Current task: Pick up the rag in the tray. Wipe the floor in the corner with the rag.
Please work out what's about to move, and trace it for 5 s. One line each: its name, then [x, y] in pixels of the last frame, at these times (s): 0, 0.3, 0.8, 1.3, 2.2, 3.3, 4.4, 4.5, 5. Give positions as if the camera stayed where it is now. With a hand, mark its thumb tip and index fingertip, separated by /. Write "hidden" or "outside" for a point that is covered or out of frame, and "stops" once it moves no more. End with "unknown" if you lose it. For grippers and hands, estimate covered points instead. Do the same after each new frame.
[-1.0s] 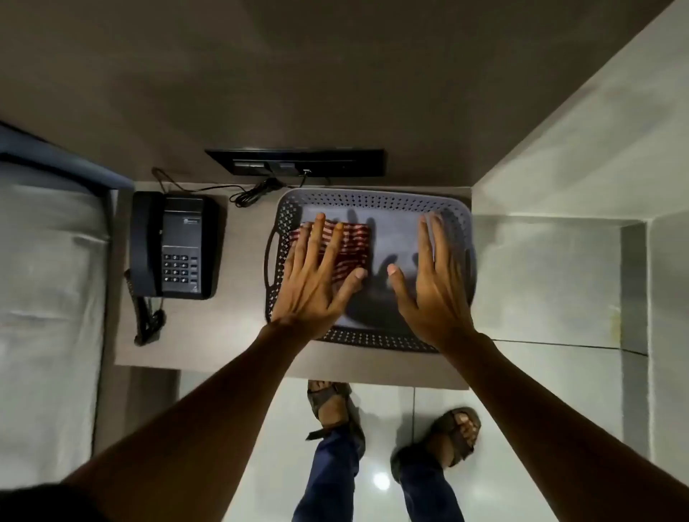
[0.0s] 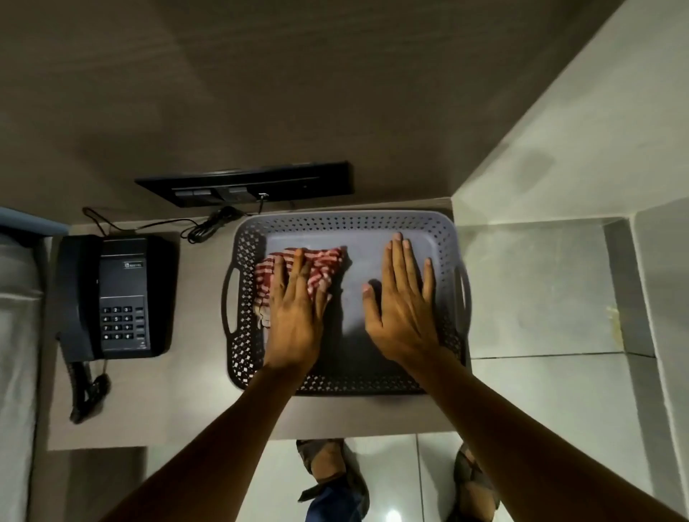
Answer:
red and white striped rag: [298, 280] [383, 271] [679, 339] [654, 320] [608, 320] [603, 319] [605, 331] [605, 320] [607, 324]
left hand: [322, 285]/[303, 253] [389, 295]/[365, 258] outside/[653, 318] [654, 326]/[654, 320] [621, 341]/[618, 316] [620, 335]/[615, 312] [599, 351]/[615, 339] [611, 341]/[616, 321] [613, 346]/[618, 327]
right hand: [368, 283]/[394, 240] [456, 327]/[476, 274] outside [631, 396]/[647, 373] [569, 381]/[607, 368] [574, 381]/[608, 369] [576, 382]/[612, 372] stops

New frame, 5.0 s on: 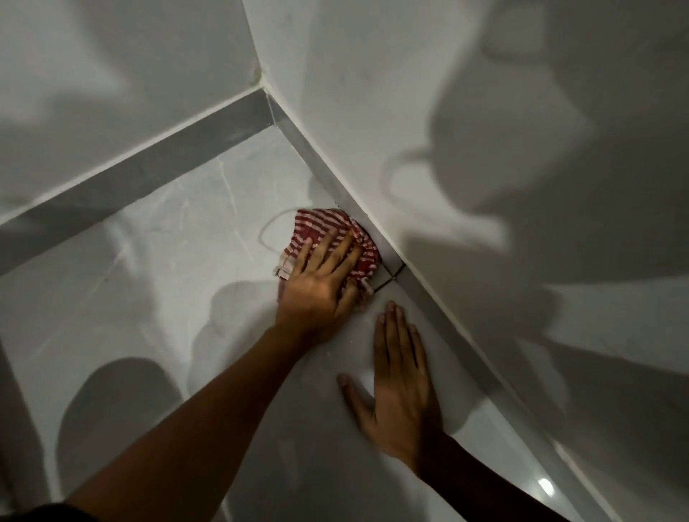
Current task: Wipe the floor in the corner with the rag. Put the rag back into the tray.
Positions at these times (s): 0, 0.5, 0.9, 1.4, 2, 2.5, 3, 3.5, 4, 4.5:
red and white striped rag: [329, 250] [322, 241] [328, 243] [313, 226] [333, 258] [297, 307] hidden hidden hidden hidden
left hand: [354, 277]/[354, 244] [350, 274]/[341, 235] [371, 267]/[342, 227] [355, 235]/[325, 204] [347, 287]/[372, 260] [269, 364]/[286, 287] unknown
right hand: [344, 370]/[387, 316] [341, 366]/[384, 306] [341, 365]/[385, 306] [341, 365]/[384, 306] [340, 362]/[398, 309] [340, 405]/[414, 317] unknown

